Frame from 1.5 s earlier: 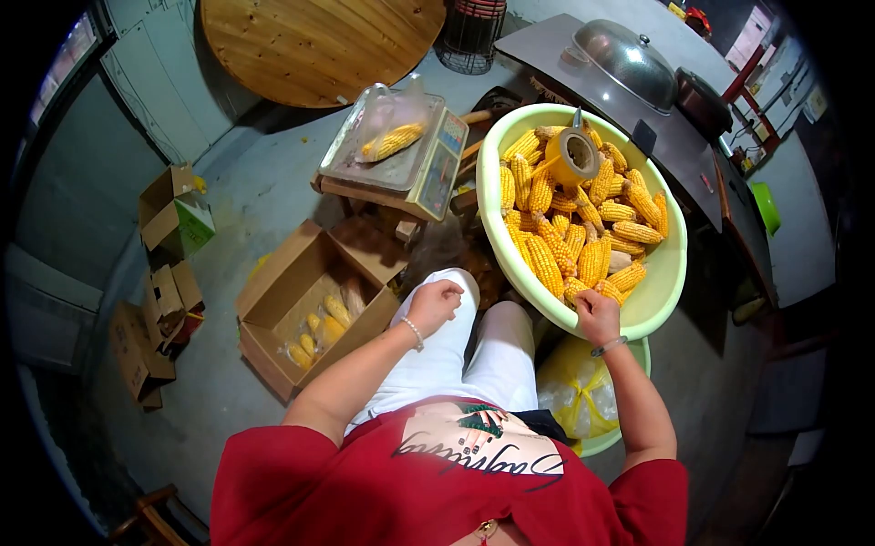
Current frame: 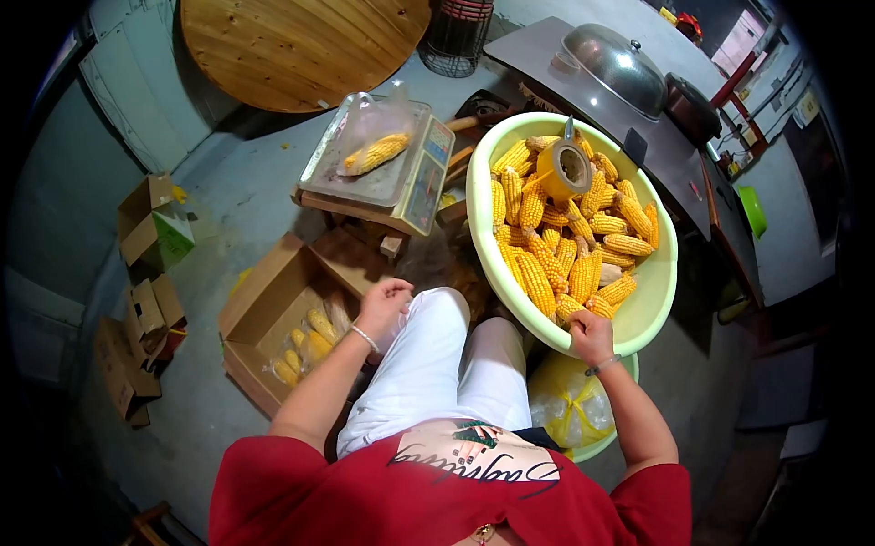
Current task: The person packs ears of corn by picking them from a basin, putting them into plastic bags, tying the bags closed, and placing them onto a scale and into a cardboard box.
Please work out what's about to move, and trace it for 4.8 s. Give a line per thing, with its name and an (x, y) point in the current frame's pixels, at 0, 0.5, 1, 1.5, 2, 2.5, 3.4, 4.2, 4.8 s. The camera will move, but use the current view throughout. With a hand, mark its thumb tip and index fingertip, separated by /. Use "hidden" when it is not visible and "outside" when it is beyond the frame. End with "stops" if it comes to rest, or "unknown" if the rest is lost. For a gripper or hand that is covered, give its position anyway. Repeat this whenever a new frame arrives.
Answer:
ear of corn in a clear plastic bag: (375, 153) (375, 153) (375, 153) (380, 149) (382, 147) (486, 160) (582, 311) (577, 328) (576, 327)
left hand: (409, 293)/(411, 288) (344, 220)/(336, 209) (364, 169)/(353, 142) (366, 172)/(356, 154) (368, 166)/(361, 156) (452, 188)/(447, 166) (591, 293)/(590, 261) (618, 310)/(621, 295) (599, 308)/(604, 296)
right hand: (576, 323)/(570, 320) (576, 323)/(571, 319) (576, 322)/(570, 320) (574, 324)/(569, 320) (574, 323)/(569, 321) (575, 320)/(575, 313) (609, 288)/(600, 284) (581, 317)/(578, 313) (603, 304)/(584, 320)

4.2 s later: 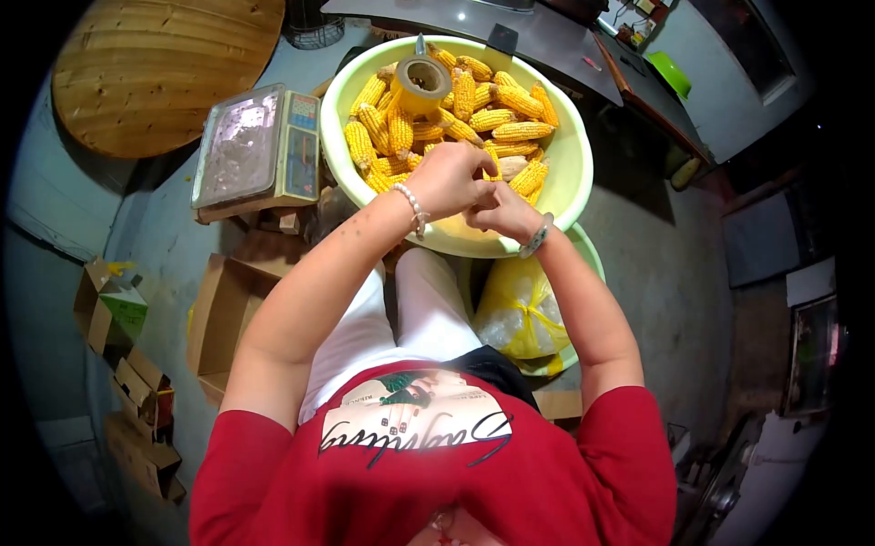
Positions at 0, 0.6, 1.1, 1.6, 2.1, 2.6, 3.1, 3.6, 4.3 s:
ear of corn in a clear plastic bag: (462, 225) (459, 225) (478, 220) (471, 219) (470, 217) (467, 212) (475, 223) (441, 205) (207, 289)
left hand: (490, 189)/(491, 173) (470, 195)/(475, 181) (485, 215)/(480, 165) (459, 202)/(463, 201) (460, 196)/(462, 197) (461, 179)/(459, 176) (478, 208)/(478, 204) (447, 161)/(450, 157) (205, 270)/(203, 269)
right hand: (465, 213)/(462, 211) (476, 190)/(467, 215) (491, 180)/(477, 188) (478, 199)/(475, 194) (473, 200)/(470, 193) (485, 189)/(486, 181) (479, 186)/(474, 184) (513, 178)/(505, 182) (500, 189)/(496, 192)

